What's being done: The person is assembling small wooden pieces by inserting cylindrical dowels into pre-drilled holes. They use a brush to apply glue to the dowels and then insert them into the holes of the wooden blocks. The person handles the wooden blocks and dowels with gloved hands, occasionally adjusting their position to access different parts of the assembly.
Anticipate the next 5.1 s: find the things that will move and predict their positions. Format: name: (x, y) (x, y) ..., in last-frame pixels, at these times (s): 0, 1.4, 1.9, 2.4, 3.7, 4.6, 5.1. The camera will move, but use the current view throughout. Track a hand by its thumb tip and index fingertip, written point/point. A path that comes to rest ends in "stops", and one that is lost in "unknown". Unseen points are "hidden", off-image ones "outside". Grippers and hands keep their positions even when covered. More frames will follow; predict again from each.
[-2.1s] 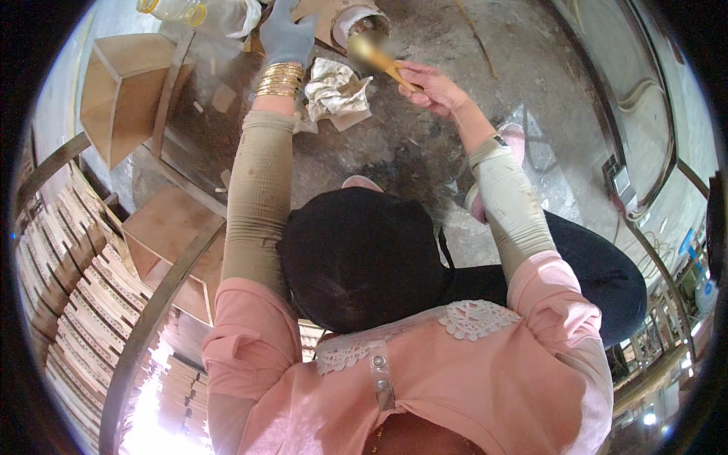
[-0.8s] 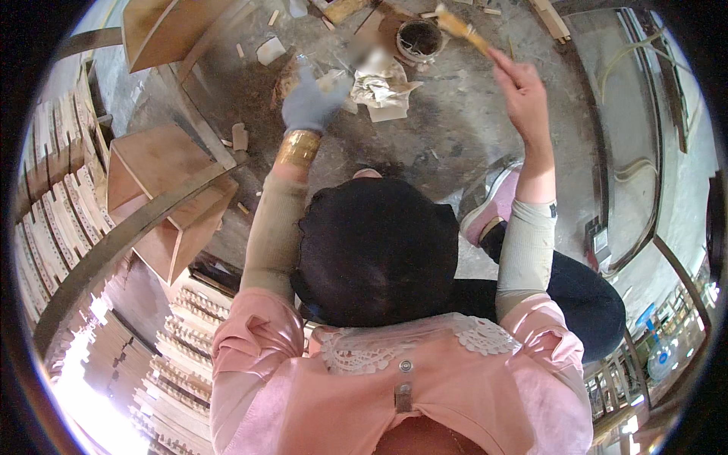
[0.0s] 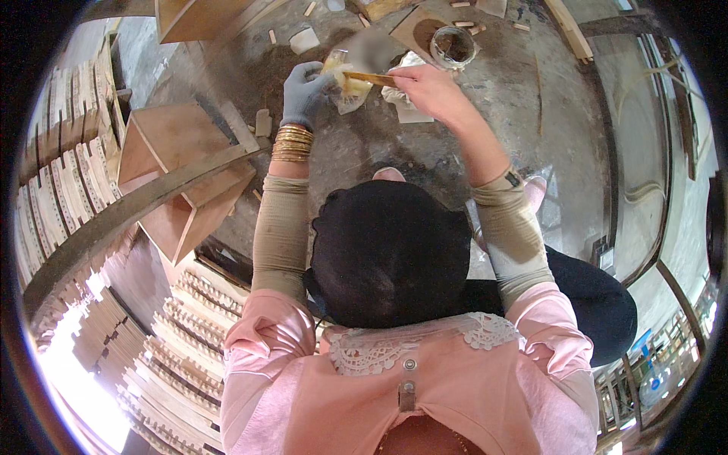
flat wooden glue stick: (373, 78) (353, 94) (371, 92) (459, 62) (469, 66) (465, 57) (470, 54)
small plastic bag of yellowish glue: (347, 84) (313, 71) (298, 64) (280, 66) stops
left hand: (332, 74)/(323, 67) (347, 80)/(348, 78) (323, 86)/(320, 79) (357, 38)/(350, 28) (441, 11)/outside (429, 9)/(440, 2) (435, 15)/outside
right hand: (396, 78)/(390, 75) (358, 98)/(352, 87) (402, 100)/(389, 90) (471, 71)/(469, 64) (475, 80)/(475, 66) (469, 69)/(465, 64) (474, 76)/(469, 69)

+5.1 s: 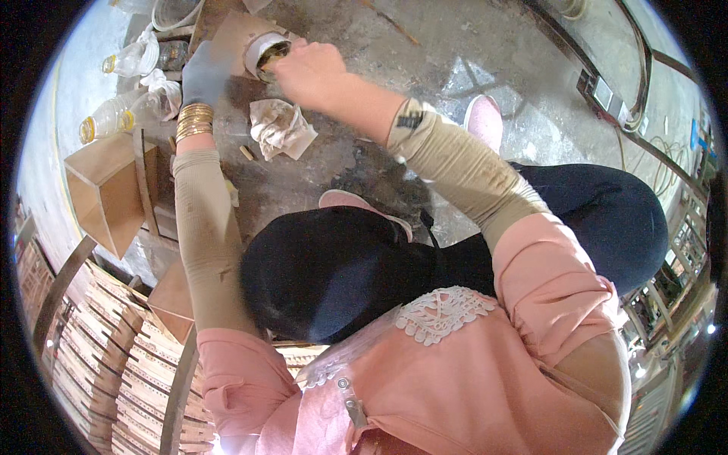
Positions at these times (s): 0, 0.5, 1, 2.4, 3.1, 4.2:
flat wooden glue stick: (271, 66) (279, 74) (281, 69) (292, 58) stops
right hand: (291, 78)/(286, 74) (296, 105)/(287, 82) (300, 93)/(290, 78) (310, 67)/(301, 63) (305, 65)/(305, 60) (315, 70)/(307, 64)

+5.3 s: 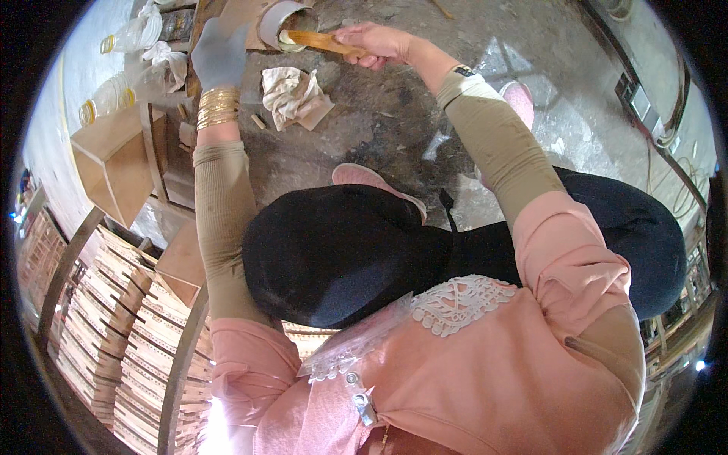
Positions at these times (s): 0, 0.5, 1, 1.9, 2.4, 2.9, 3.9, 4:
flat wooden glue stick: (322, 42) (326, 36) outside (229, 158) (226, 170) (229, 177) (199, 180) (193, 172)
small plastic bag of yellowish glue: (195, 181) (195, 181) (195, 181) (212, 168) (210, 170) (209, 168) (219, 158) (217, 157)
left hand: (245, 30)/(232, 26) (241, 41)/(236, 39) (243, 73)/(227, 66) (242, 160)/(234, 151) (221, 164)/(226, 151) (210, 169)/(214, 161) (206, 158)/(212, 152) (203, 159)/(209, 153)
right hand: (336, 39)/(324, 39) (345, 36)/(327, 41) outside (239, 159)/(236, 153) (247, 183)/(249, 175) (242, 170)/(241, 170) (217, 168)/(214, 162) (213, 162)/(210, 155)

